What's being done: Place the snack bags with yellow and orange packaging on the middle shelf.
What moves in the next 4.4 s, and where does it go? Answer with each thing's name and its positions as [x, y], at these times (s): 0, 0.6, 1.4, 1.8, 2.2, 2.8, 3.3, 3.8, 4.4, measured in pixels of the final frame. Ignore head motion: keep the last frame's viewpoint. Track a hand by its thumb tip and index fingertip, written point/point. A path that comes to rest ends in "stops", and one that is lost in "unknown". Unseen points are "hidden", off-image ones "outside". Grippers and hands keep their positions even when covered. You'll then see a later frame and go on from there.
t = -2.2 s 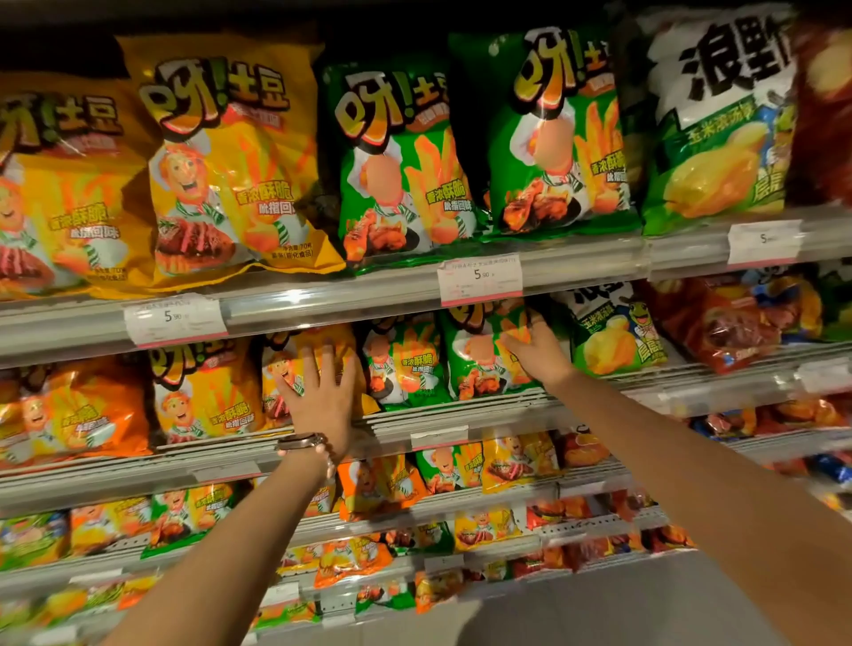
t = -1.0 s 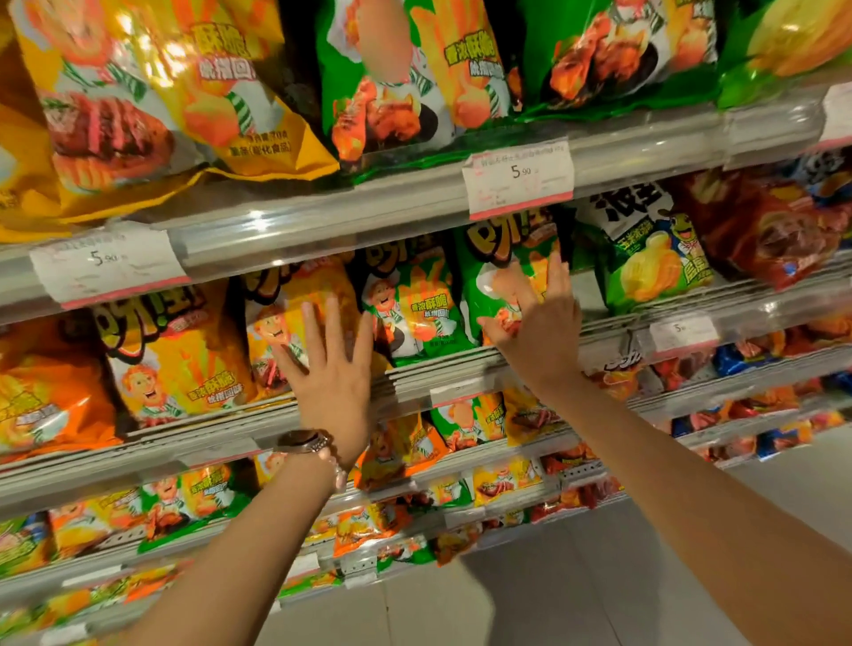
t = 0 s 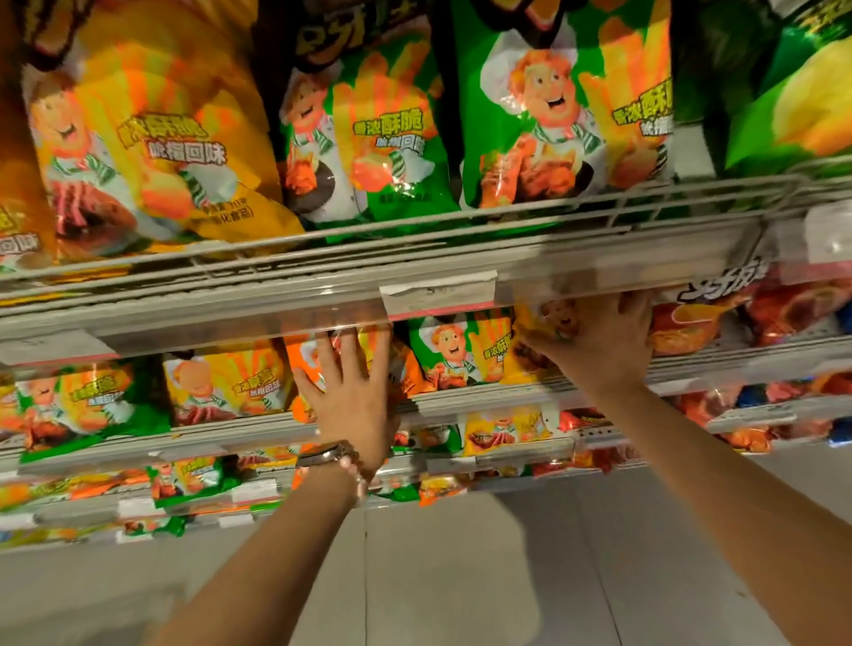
orange potato snack bag: [353, 362] [354, 363] [290, 410] [183, 460] [90, 468] [163, 456] [142, 465] [160, 462] [158, 457]
yellow potato snack bag: [552, 333] [556, 336] [481, 361] [402, 384] [306, 374] [323, 367] [333, 361] stops
green potato snack bag: [90, 404] [90, 404] [90, 404] [90, 404] [90, 404] [90, 404] [90, 404] [90, 404] [64, 404]
left hand: [401, 398]/[376, 316] [381, 377]/[311, 338] [322, 467]/[264, 400] [220, 535]/[166, 474] [144, 539]/[66, 485] [190, 533]/[136, 475] [168, 539]/[120, 477] [46, 432]/outside [51, 389]/[23, 416]
right hand: [520, 334]/[613, 266] [553, 328]/[606, 283] [487, 355]/[541, 303] [397, 396]/[465, 343] [305, 366]/[365, 319] [313, 366]/[383, 314] [106, 511]/[231, 385] [145, 484]/[208, 416] [140, 476]/[206, 412]

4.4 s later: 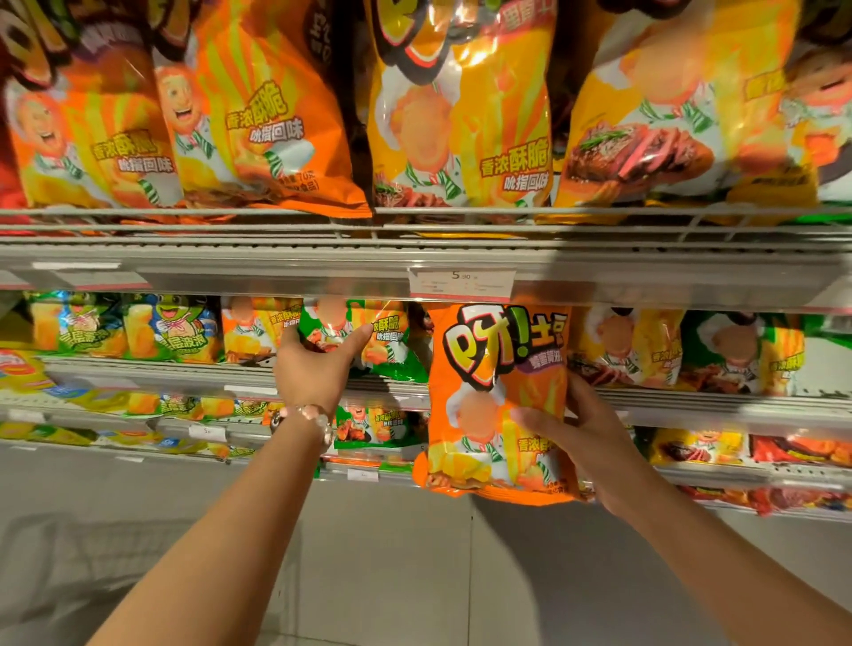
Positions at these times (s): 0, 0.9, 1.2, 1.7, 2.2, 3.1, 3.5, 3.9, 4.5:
orange potato snack bag: [501, 402] [358, 346] [349, 331] [370, 331] [398, 330] stops
green potato snack bag: [362, 337] [200, 431] [198, 442] [224, 433] [310, 427] [677, 461] outside outside outside
left hand: [367, 321]/[326, 341] [206, 486]/[157, 490] [205, 501]/[155, 502] [227, 493]/[186, 490] [308, 487]/[271, 461] [694, 547]/[617, 469] [682, 456]/[677, 330] [644, 403]/[670, 310] [611, 373]/[677, 325]
right hand: [516, 416]/[524, 369] [371, 333]/[405, 330] [351, 321]/[380, 310] [365, 340]/[397, 334] [324, 425]/[388, 358] [658, 479]/[692, 427] outside outside outside

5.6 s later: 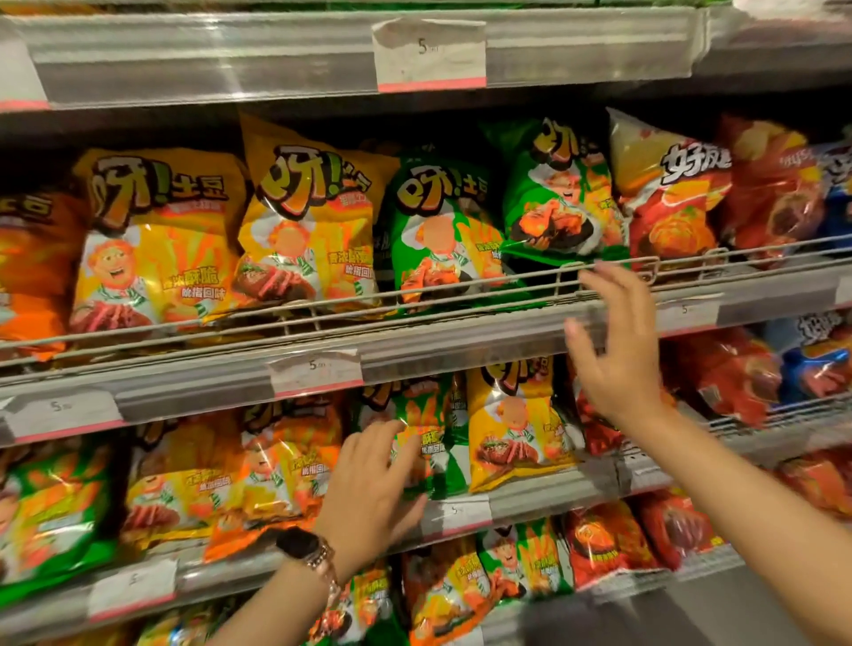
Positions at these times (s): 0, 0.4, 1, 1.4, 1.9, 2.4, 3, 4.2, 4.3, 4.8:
yellow potato snack bag: [516, 420] [516, 420] [499, 420] [481, 430] [446, 439] [412, 452] [286, 455] stops
orange potato snack bag: [280, 473] [280, 473] [280, 473] [280, 473] [291, 461] [244, 491] [110, 525] [220, 509] [221, 510] [210, 507]
green potato snack bag: [53, 513] [53, 513] [53, 513] [53, 513] [53, 513] [53, 513] [53, 513] [53, 513] [44, 505] [27, 503]
left hand: [423, 509]/[414, 437] [424, 527]/[410, 420] [422, 525]/[411, 421] [405, 500]/[379, 418] [336, 499]/[247, 443] [279, 545]/[201, 459] [158, 595]/[49, 514] [98, 513]/outside [108, 517]/outside [40, 529]/outside
right hand: [569, 312]/[578, 272] [494, 441]/[534, 377] [513, 436]/[527, 390] [497, 435]/[503, 382] [456, 462]/[470, 411] [419, 474]/[431, 415] [285, 458]/[311, 421] [224, 530]/[262, 452] [224, 531]/[259, 454] [203, 529]/[247, 451]

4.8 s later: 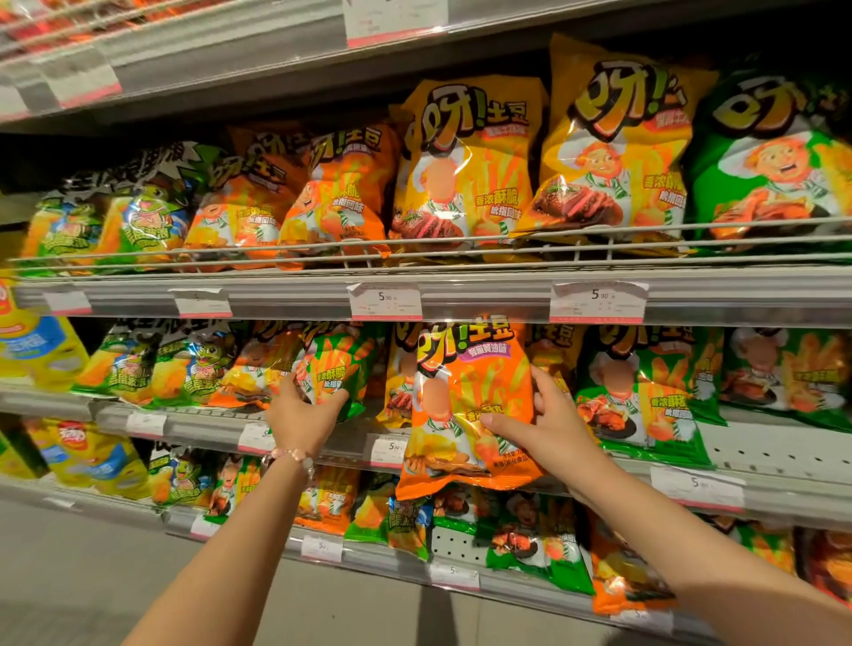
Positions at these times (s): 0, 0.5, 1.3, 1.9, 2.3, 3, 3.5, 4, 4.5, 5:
orange potato snack bag: [466, 406] [383, 388] [351, 366] [325, 373] stops
green potato snack bag: [335, 369] [242, 392] [245, 405] [374, 412] [476, 429] [795, 407] [774, 403] [783, 397] [778, 388] [778, 388]
left hand: [345, 389]/[303, 380] [243, 432]/[206, 408] [247, 456]/[209, 423] [373, 484]/[336, 436] [402, 437]/[399, 419] [635, 489]/[604, 371] [627, 489]/[589, 375] [625, 488]/[588, 376] [622, 487]/[580, 387] [621, 489]/[582, 392]
right hand: [477, 419]/[507, 366] [383, 393]/[421, 351] [348, 386]/[385, 350] [349, 420]/[415, 388] [483, 429]/[509, 403] [823, 386]/[804, 368] [810, 387]/[831, 359] [753, 444]/[794, 385] [746, 446]/[788, 391] [749, 447]/[787, 393]

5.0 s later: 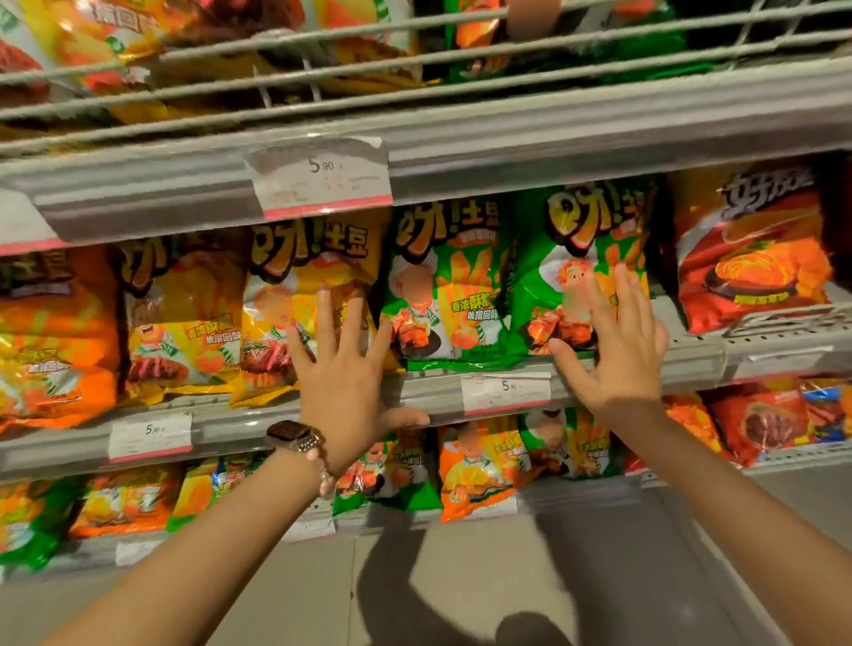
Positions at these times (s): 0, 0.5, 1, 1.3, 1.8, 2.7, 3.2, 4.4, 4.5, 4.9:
orange potato snack bag: [482, 466] [482, 466] [482, 466] [482, 466] [471, 458] [408, 468] [379, 471] [224, 469] [235, 467] [209, 472]
green and white corn snack bag with cartoon mascot: [213, 489] [213, 489] [213, 489] [213, 489] [213, 489] [213, 489] [229, 471] [98, 513] [105, 513] [110, 512]
left hand: [432, 412]/[385, 308] [419, 417]/[397, 355] [437, 546]/[445, 505] [423, 549]/[419, 455] [373, 511]/[418, 462] [299, 519]/[289, 469] [253, 498]/[195, 462] [109, 536]/[60, 490] [114, 539]/[62, 492] [120, 538]/[67, 495]
right hand: [552, 336]/[585, 270] [558, 359]/[593, 302] [541, 465]/[538, 437] [514, 443]/[538, 427] [466, 460]/[506, 436] [413, 460]/[457, 412] [381, 468]/[427, 421] [201, 473]/[234, 483] [211, 475]/[249, 476] [156, 479]/[208, 455]

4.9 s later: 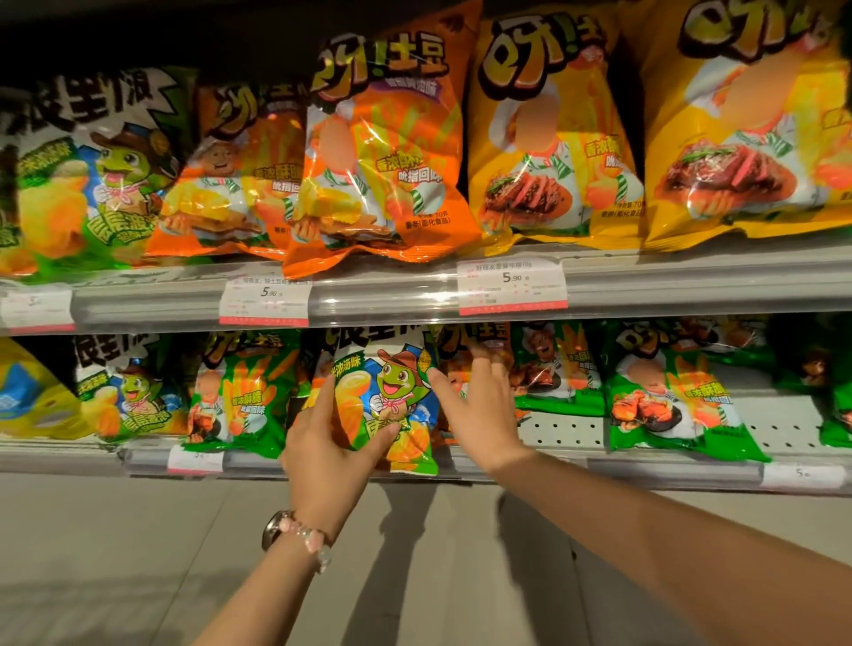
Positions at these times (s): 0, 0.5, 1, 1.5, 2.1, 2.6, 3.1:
green and white corn snack bag with cartoon mascot: [383, 397] [389, 389] [348, 384] [299, 379] [298, 376] [250, 383] [250, 383]
green potato snack bag: [242, 393] [242, 393] [246, 383] [178, 403] [191, 407] [312, 410] [573, 406]
left hand: [398, 426]/[334, 372] [326, 398]/[290, 366] [279, 399]/[204, 372] [209, 427]/[119, 398] [216, 426]/[125, 391] [331, 440]/[244, 390] [629, 461]/[504, 354]
right hand: [429, 368]/[463, 357] [375, 379]/[412, 351] [344, 371]/[378, 343] [297, 367]/[324, 358] [274, 372]/[311, 356] [285, 401]/[332, 380] [559, 398]/[580, 358]

